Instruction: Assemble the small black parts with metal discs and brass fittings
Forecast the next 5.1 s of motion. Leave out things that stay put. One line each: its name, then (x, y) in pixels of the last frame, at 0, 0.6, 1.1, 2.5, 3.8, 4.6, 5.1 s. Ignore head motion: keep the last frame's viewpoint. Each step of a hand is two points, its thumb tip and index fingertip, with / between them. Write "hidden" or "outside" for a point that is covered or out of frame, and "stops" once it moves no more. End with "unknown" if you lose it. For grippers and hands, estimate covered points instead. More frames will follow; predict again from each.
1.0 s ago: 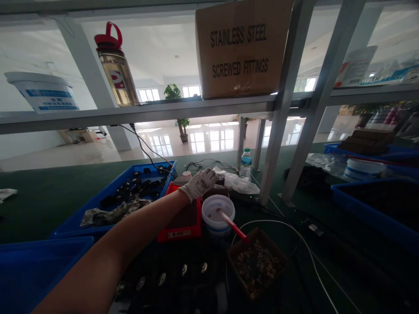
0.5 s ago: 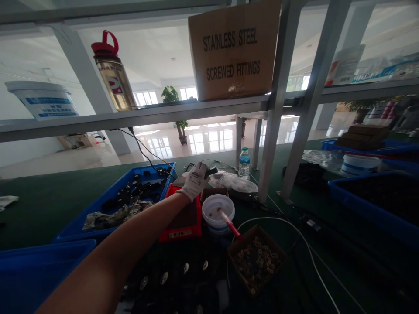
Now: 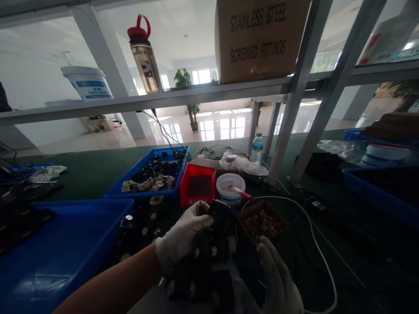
black plastic housing: (219, 220) (208, 279) (213, 277) (198, 241) (202, 242) (200, 238) (198, 237)
left hand: (218, 216)/(210, 211) (201, 291)/(207, 263) (215, 313)/(221, 247) (204, 249)/(194, 216) (212, 255)/(202, 221) (206, 247)/(194, 215) (201, 242)/(190, 215)
right hand: (238, 273)/(258, 240) (225, 291)/(232, 245) (241, 298)/(243, 244) (271, 226)/(274, 218) (215, 231)/(214, 234) (251, 216)/(247, 215) (269, 222)/(271, 215)

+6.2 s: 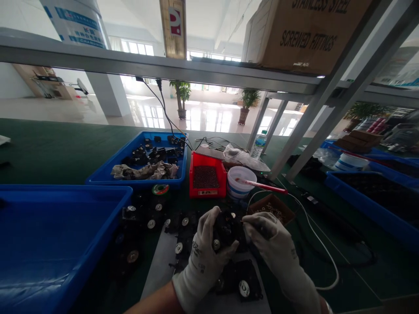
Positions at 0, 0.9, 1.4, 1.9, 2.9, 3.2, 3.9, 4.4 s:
small brass fitting: (242, 221) (236, 223) (232, 224) (229, 222) (232, 219) stops
left hand: (233, 237)/(216, 210) (232, 239)/(223, 216) (232, 239)/(220, 215) (231, 240)/(211, 211) (229, 240)/(227, 225) (227, 235)/(227, 237) (228, 234)/(227, 235) (230, 235)/(227, 230)
right hand: (248, 222)/(244, 222) (236, 226)/(233, 224) (240, 229)/(232, 223) (250, 229)/(246, 212) (242, 219)/(236, 210) (243, 218)/(236, 209) (241, 217)/(234, 211) (269, 211)/(262, 208)

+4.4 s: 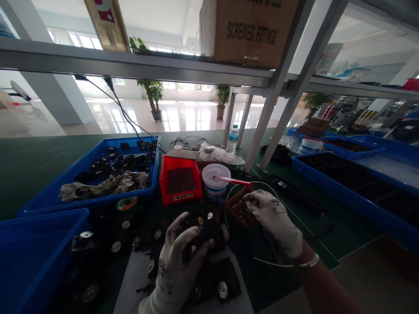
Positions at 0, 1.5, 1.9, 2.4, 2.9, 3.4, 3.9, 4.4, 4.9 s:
left hand: (202, 239)/(197, 235) (202, 240)/(188, 216) (202, 240)/(187, 216) (204, 243)/(191, 222) (206, 244)/(192, 222) (204, 246)/(195, 221) (204, 247)/(200, 226) (204, 245)/(205, 244) (203, 244)/(206, 240)
right hand: (242, 204)/(236, 202) (242, 214)/(242, 209) (245, 206)/(242, 206) (207, 218)/(206, 220) (208, 222)/(207, 226) (213, 220)/(207, 213) (208, 221)/(205, 214) (210, 217)/(206, 216) (208, 217)/(203, 220)

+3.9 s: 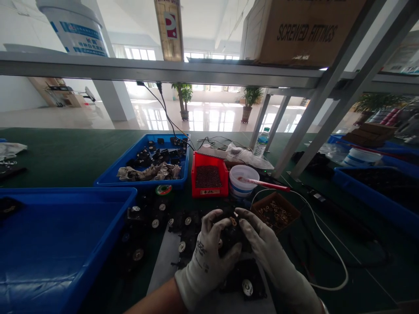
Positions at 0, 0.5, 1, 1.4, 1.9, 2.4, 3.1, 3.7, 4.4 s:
black plastic housing: (232, 233) (231, 231) (230, 232) (228, 227) (207, 211) (195, 205) (200, 210) stops
red-handled brush: (264, 184) (264, 184) (264, 184) (264, 184) (273, 173) (281, 176) (244, 244) (261, 236) (272, 225)
small brass fitting: (233, 222) (235, 220) (234, 221) (232, 217) (214, 199) (203, 196) (204, 200) (201, 201) (202, 204)
left hand: (231, 241)/(229, 221) (232, 239)/(234, 239) (232, 238)/(235, 235) (229, 235)/(229, 229) (213, 216)/(193, 190) (200, 210)/(188, 188) (206, 217)/(192, 191) (203, 216)/(196, 194) (204, 215)/(191, 192)
right hand: (240, 216)/(234, 210) (243, 213)/(235, 213) (241, 213)/(232, 215) (256, 199)/(254, 202) (254, 175)/(258, 168) (271, 168)/(271, 174) (248, 244)/(234, 238) (241, 224)/(233, 225) (242, 208)/(242, 215)

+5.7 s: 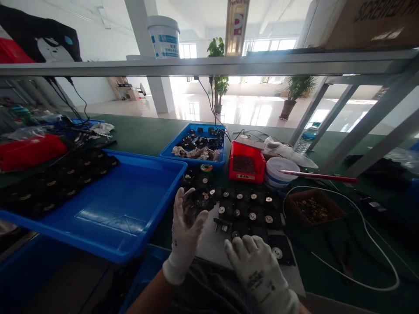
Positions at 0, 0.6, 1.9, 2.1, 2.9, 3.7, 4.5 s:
black plastic housing: (194, 208) (173, 230) (212, 260) (215, 265) (217, 272) (231, 257) (235, 267)
small black plastic cover: (222, 227) (221, 225) (221, 260) (223, 264) (224, 273) hidden hidden
left hand: (204, 211)/(189, 193) (178, 241)/(170, 229) (202, 274)/(220, 227) (203, 282)/(223, 231) (208, 300)/(233, 242) (224, 265)/(233, 236) (230, 271)/(241, 247)
right hand: (238, 249)/(227, 243) (219, 240)/(223, 242) (239, 265)/(224, 266) (239, 283)/(224, 271) (240, 289)/(224, 289) (238, 266)/(231, 257) (235, 269)/(229, 258)

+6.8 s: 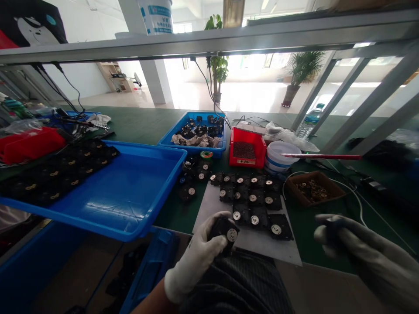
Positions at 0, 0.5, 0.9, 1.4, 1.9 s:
small blue block tool: hidden (247, 246) (246, 246) (246, 246) (252, 238)
left hand: (229, 238)/(231, 217) (231, 244)/(236, 219) (234, 244)/(235, 221) (234, 247)/(237, 223) (232, 246)/(235, 220)

